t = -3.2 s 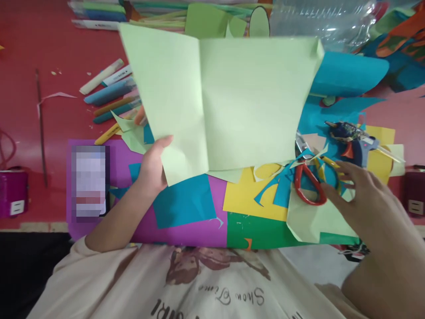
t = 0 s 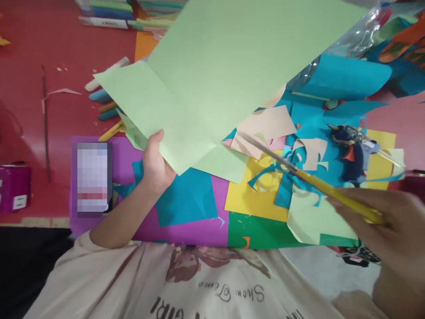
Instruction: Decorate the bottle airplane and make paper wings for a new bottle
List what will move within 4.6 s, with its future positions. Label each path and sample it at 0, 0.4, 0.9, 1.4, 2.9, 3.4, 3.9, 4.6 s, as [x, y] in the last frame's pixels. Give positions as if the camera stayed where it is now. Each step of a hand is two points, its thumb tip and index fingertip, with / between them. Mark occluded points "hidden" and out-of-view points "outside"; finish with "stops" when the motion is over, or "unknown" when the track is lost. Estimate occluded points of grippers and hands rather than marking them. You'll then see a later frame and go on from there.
scissors with red and yellow handles: [302, 175] [266, 181] [269, 181] [269, 181] hidden hidden [266, 204] [266, 204]
large light green paper sheet: [219, 75] [213, 77] [208, 85] [209, 84] [219, 91] [227, 98] stops
thin blue paper scrap: [272, 169] [272, 169] [313, 150] [360, 112] stops
left hand: [163, 129]/[168, 116] [162, 128]/[167, 115] [163, 129]/[170, 119] [167, 130]/[170, 121] [176, 135]/[182, 129] [180, 138]/[181, 130] [179, 140]/[182, 133] [182, 140]/[185, 128]
right hand: [331, 202]/[334, 199] [280, 195]/[277, 179] [353, 123]/[350, 130] [310, 191]/[330, 152] unknown

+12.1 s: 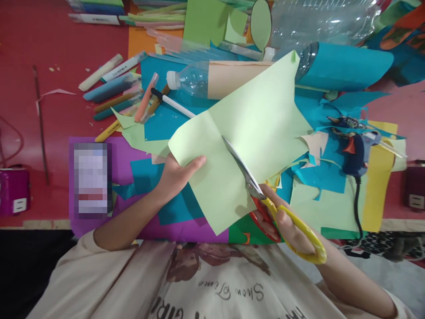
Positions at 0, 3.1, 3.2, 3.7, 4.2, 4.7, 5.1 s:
scissors with red and yellow handles: [263, 198] hidden [259, 190] [259, 189] [286, 171] [275, 166] [298, 169]
large light green paper sheet: [249, 137] [261, 141] [261, 141] [272, 108] stops
small light green paper rectangle: hidden hidden hidden [217, 176] [215, 180] [210, 159] [210, 158]
left hand: [208, 155]/[199, 138] [213, 167]/[212, 146] [213, 168]/[212, 147] [213, 168]/[211, 148] [218, 169]/[213, 164] [203, 147]/[202, 141] [203, 132]/[203, 130]

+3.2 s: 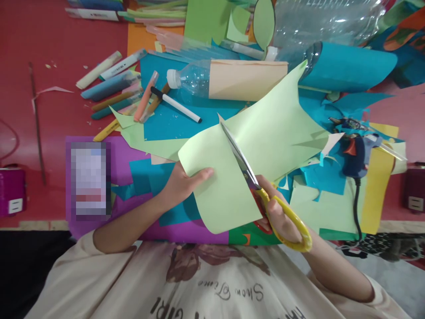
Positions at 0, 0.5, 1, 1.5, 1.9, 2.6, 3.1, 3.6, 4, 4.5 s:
scissors with red and yellow handles: [261, 192] [261, 191] [288, 173] [276, 167] [301, 171] stops
large light green paper sheet: [262, 142] [274, 109] stops
small light green paper rectangle: hidden [218, 177] [216, 182] [210, 160] [211, 159] [219, 149] [227, 156] [227, 163] stops
left hand: [214, 169]/[212, 147] [213, 170]/[212, 149] [218, 170]/[213, 165] [204, 148]/[203, 142] [203, 133]/[204, 130] [184, 134]/[208, 118] [222, 152]/[210, 125] [222, 156]/[220, 138] [222, 156]/[217, 144] [222, 154]/[217, 143]
right hand: [267, 200]/[240, 191] [263, 197]/[242, 189] [276, 177]/[278, 166] [278, 172]/[276, 164] [230, 173]/[227, 161] [237, 159]/[240, 171] [244, 154]/[257, 142] [242, 154]/[244, 145] stops

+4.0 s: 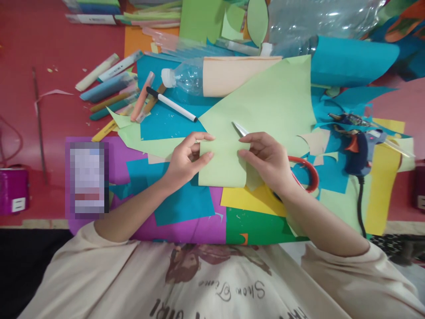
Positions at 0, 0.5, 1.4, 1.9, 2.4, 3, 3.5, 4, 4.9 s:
small light green paper rectangle: [222, 162] [223, 162] [224, 162] [224, 163] [224, 163] [225, 164] [221, 173] [227, 173] [227, 145]
left hand: [217, 155]/[213, 142] [217, 152]/[213, 142] [218, 152]/[216, 139] [218, 153]/[217, 141] [217, 153]/[216, 140] [216, 153]/[218, 142] [216, 159]/[220, 154] unknown
right hand: [238, 152]/[239, 144] [238, 152]/[239, 144] [239, 151]/[236, 145] [238, 151]/[236, 145] [239, 152]/[236, 145] [239, 151]/[236, 145] [233, 158]/[235, 158] [236, 157]/[241, 164] [247, 141]/[255, 152]

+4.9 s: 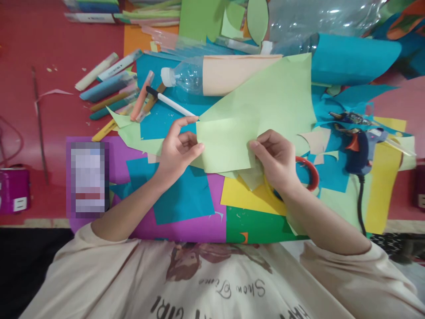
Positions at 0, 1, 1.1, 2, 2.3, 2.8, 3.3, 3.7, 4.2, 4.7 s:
small light green paper rectangle: [227, 144] [230, 141] [230, 141] [228, 140] [229, 140] [232, 138] [233, 136] [234, 134] stops
left hand: [209, 144]/[198, 121] [208, 143]/[204, 142] [209, 144]/[204, 143] [203, 145]/[203, 122] [204, 144]/[204, 122] [209, 146]/[201, 118] [211, 146]/[210, 143] [209, 148]/[213, 135] [212, 156]/[214, 126] [216, 162]/[214, 118]
right hand: [247, 140]/[255, 152] [251, 138]/[257, 149] [251, 138]/[256, 148] [248, 139]/[256, 149] [248, 138]/[256, 149] [254, 135]/[260, 146] [257, 134]/[261, 146] [257, 133]/[262, 144] [259, 131]/[264, 142] [259, 129]/[263, 140]

